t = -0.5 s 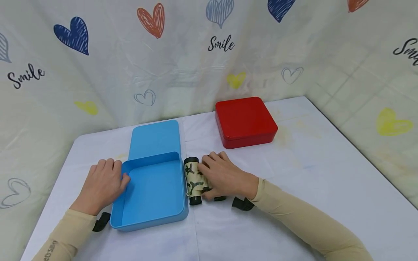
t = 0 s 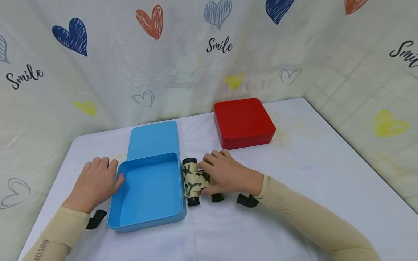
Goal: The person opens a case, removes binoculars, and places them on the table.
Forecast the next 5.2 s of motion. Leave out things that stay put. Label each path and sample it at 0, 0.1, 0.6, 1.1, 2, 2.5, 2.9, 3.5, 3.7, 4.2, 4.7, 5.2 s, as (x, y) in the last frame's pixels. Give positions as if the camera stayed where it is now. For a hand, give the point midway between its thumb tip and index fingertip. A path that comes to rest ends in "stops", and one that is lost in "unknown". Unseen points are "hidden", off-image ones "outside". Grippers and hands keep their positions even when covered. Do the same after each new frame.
red box base: (248, 142) (248, 142) (248, 142) (248, 142) (248, 142) (248, 142) (248, 142) (248, 142) (248, 142) (256, 138) (259, 140) (260, 145)
left hand: (121, 174) (121, 173) (126, 161) (146, 144) (179, 124) (201, 121) (217, 122) (227, 121) (228, 122) (229, 125) (231, 130) (230, 134)
right hand: (207, 182) (209, 180) (227, 161) (249, 140) (263, 124) (269, 120) (268, 114) (268, 117) (267, 117) (266, 118) (267, 120) (268, 124)

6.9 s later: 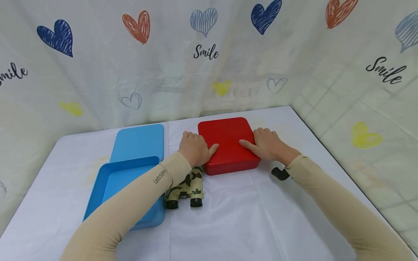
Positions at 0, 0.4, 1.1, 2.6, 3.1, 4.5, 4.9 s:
red square lid: (228, 141) (229, 144) (229, 148) (232, 159) (233, 164) (237, 172) (238, 172)
red box base: (232, 167) (233, 171) (233, 177) (237, 189) (239, 195) (242, 205) (243, 205)
left hand: (212, 152) (212, 155) (212, 159) (212, 172) (214, 176) (214, 183) (209, 166)
right hand: (254, 142) (254, 146) (255, 150) (260, 162) (262, 166) (265, 174) (265, 160)

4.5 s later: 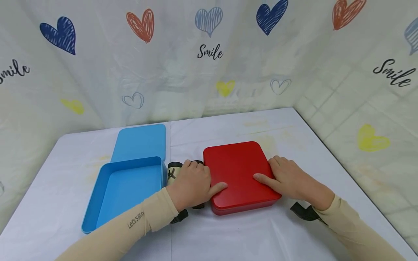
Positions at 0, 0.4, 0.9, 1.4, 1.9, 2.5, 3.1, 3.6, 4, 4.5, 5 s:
left hand: (217, 184) (212, 167) (215, 157) (214, 156) (213, 156) stops
right hand: (269, 176) (269, 162) (266, 144) (263, 145) (262, 147) stops

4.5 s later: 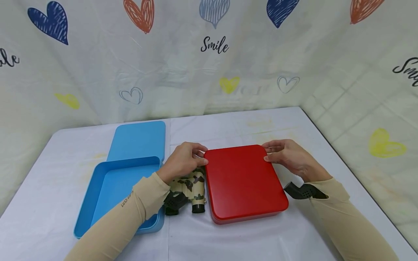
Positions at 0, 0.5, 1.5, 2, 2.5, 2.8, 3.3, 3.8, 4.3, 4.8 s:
left hand: (213, 157) (212, 157) (211, 163) (211, 163) (212, 162) (213, 165) (212, 166) (214, 163) (214, 160) (216, 164)

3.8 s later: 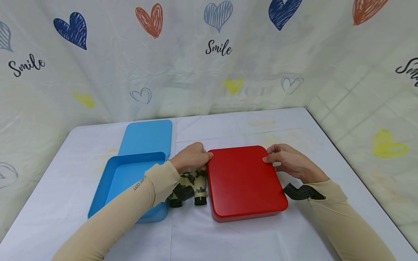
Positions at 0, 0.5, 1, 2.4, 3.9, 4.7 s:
red square lid: (246, 181) (247, 181) (244, 180) (246, 181) (244, 174) (243, 170)
left hand: (216, 160) (216, 157) (217, 160) (216, 159) (211, 153) (209, 150)
right hand: (270, 157) (270, 157) (269, 156) (271, 156) (271, 149) (270, 146)

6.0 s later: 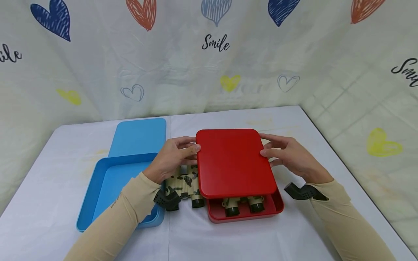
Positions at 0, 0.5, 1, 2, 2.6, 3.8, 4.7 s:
red square lid: (234, 162) (232, 157) (228, 150) (225, 138) (223, 133) (222, 126) (219, 129)
left hand: (203, 143) (200, 137) (200, 132) (197, 125) (196, 121) (197, 116) (197, 122)
right hand: (267, 143) (266, 139) (262, 132) (257, 125) (254, 119) (251, 113) (247, 117)

